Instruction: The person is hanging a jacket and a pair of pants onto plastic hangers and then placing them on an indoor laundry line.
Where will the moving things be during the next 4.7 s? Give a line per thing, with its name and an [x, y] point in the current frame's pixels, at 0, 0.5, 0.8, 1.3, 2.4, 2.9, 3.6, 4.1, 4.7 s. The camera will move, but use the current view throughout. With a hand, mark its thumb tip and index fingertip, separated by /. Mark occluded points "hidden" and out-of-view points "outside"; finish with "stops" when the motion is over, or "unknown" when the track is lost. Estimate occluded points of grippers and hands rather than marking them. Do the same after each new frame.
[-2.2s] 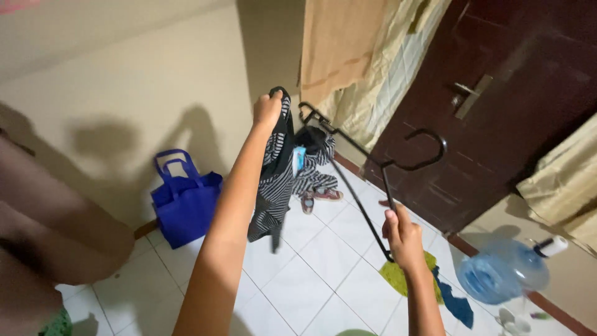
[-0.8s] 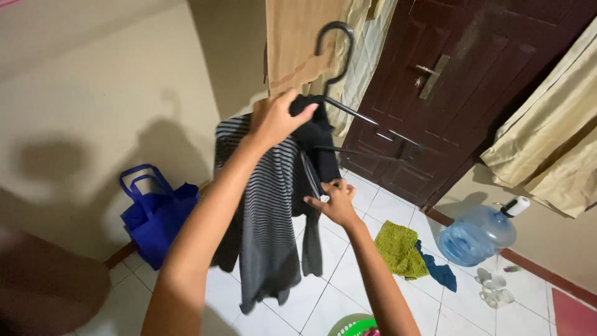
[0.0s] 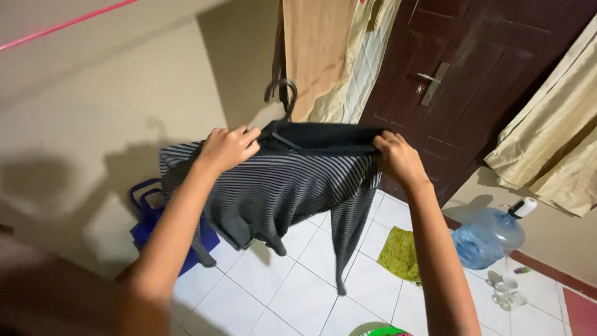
striped long-sleeve top with black collar: [280, 187] [294, 194] [306, 199] [368, 162] [386, 124] [375, 92] [370, 72] [357, 66] [347, 51]
black plastic hanger: [285, 121] [299, 111] [327, 112] [386, 79] [414, 59] [391, 36] [370, 7] outside outside
left hand: [253, 140]/[253, 136] [284, 123]/[279, 113] [315, 120]/[311, 110] [329, 78]/[323, 82] [372, 63]/[362, 59] [369, 44]/[360, 38] [355, 24]/[354, 18] [351, 11]/[344, 10] [320, 13]/[320, 6]
right hand: [381, 155]/[378, 149] [369, 145]/[389, 120] [364, 151]/[383, 143] [419, 113]/[438, 116] [436, 83]/[449, 80] [422, 59]/[426, 57] [388, 40]/[396, 35] [370, 28]/[370, 21] [351, 6]/[347, 6]

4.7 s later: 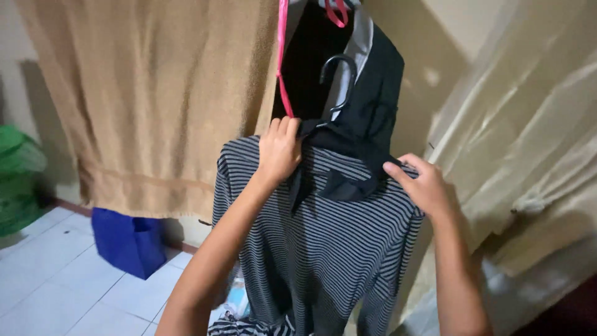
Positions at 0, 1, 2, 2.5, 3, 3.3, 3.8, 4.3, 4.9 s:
striped long-sleeve top with black collar: [317, 229] [290, 187] [298, 156] [355, 143] [341, 118] [335, 114] [338, 127] [335, 127] [331, 122]
black plastic hanger: [336, 110] [308, 83] [320, 50] [361, 41] [353, 4] [343, 1] outside [336, 1] [337, 12]
left hand: [301, 137]/[297, 126] [275, 103]/[272, 88] [291, 71]/[286, 63] [339, 61]/[330, 48] [291, 50]/[273, 24] [289, 57]/[275, 31] [285, 42]/[273, 23] [298, 19]/outside [294, 27]/[301, 9]
right hand: [387, 168]/[396, 168] [361, 57]/[361, 33] [355, 92]/[356, 89] [409, 79]/[413, 88] [394, 36]/[401, 48] [386, 33]/[402, 56] [383, 30]/[390, 44] [371, 42]/[383, 39] [365, 55]/[381, 61]

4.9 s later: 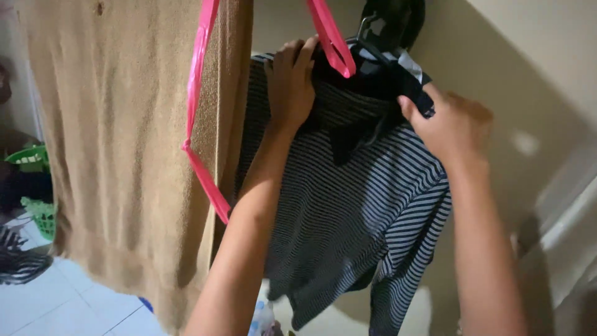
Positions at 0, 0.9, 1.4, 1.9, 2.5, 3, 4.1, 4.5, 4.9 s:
striped long-sleeve top with black collar: [345, 187] [380, 231] hidden hidden hidden hidden hidden hidden hidden
brown pants: outside outside outside outside outside outside outside [5, 98] outside
left hand: [308, 63]/[315, 40] [289, 246]/[298, 211] outside outside outside outside/[11, 71] outside/[18, 81] [10, 91]/[45, 94] outside/[2, 64]
right hand: [404, 98]/[430, 107] [308, 222]/[324, 195] [63, 183]/[64, 147] outside outside/[6, 72] [8, 68]/[14, 54] outside outside outside

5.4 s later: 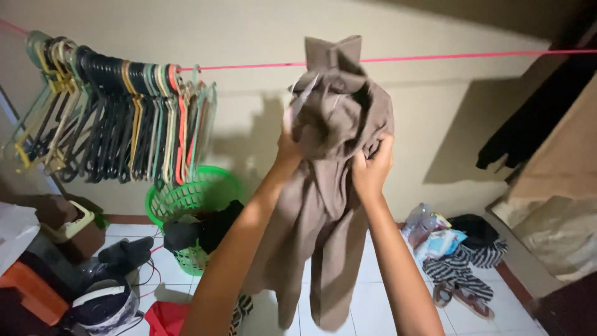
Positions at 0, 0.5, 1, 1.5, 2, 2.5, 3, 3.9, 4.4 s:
brown pants: [326, 182] [340, 229] [324, 250] [345, 234] [365, 246] [343, 244] [241, 236] [192, 223] [253, 229]
mint green plastic hanger: [201, 117] [201, 117] [201, 117] [201, 117] [201, 117] [201, 117] [201, 117] [242, 110] [353, 172]
left hand: [318, 120]/[290, 100] [330, 132]/[334, 120] [377, 183]/[355, 174] [302, 172]/[300, 163] [325, 173]/[332, 166] [333, 174]/[311, 150] [210, 173]/[211, 173] [193, 156]/[191, 165] [245, 156]/[248, 154]
right hand: [361, 144]/[372, 142] [417, 165]/[425, 164] [380, 158]/[380, 169] [426, 158]/[423, 154] [468, 176]/[478, 176] [419, 161]/[416, 163] [276, 149]/[275, 154] [263, 152]/[259, 154] [380, 194]/[372, 191]

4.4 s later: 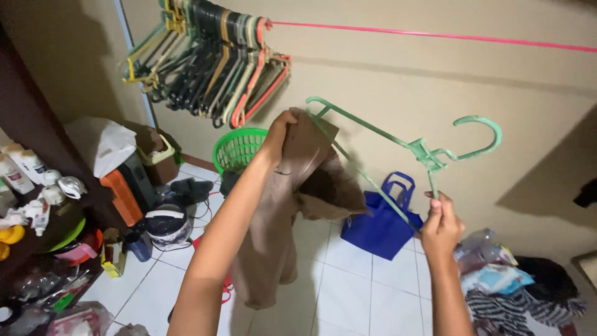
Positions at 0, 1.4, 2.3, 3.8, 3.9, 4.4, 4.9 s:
brown pants: [289, 196] [341, 230] [372, 251] [384, 251] [388, 254] [395, 252] [431, 257]
mint green plastic hanger: [410, 159] [551, 230] outside outside outside outside outside
left hand: [299, 121]/[303, 121] [377, 130]/[379, 146] [408, 124]/[406, 133] [374, 119]/[382, 124] [376, 125]/[382, 130] [395, 136]/[395, 139] [423, 137]/[429, 140]
right hand: [438, 199]/[429, 194] [558, 254]/[541, 246] [596, 231]/[579, 223] [518, 235]/[510, 239] [536, 238]/[523, 240] [538, 239]/[534, 237] [564, 243]/outside

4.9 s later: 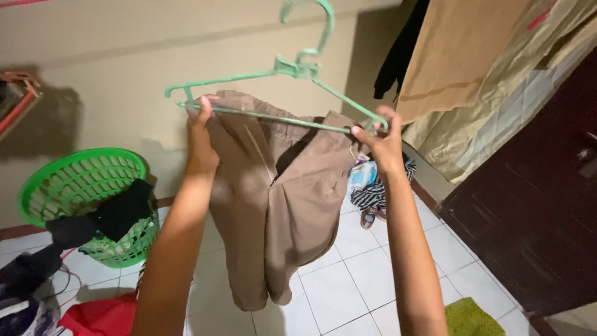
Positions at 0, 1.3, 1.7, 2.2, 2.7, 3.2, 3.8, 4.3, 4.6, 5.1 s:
brown pants: [275, 191] [438, 214] [500, 182] [487, 116] [486, 66] [463, 59] [469, 59] [472, 65] [474, 70] [474, 70]
mint green plastic hanger: [289, 86] [541, 111] [591, 82] [547, 14] outside outside outside outside outside hidden
left hand: [203, 91]/[217, 93] [448, 132]/[436, 124] [527, 66]/[523, 60] [509, 20]/[495, 23] outside outside outside outside outside [411, 105]/[424, 84]
right hand: [350, 129]/[377, 110] [593, 131]/outside outside [577, 25]/[579, 24] outside outside outside outside outside [438, 100]/[447, 79]

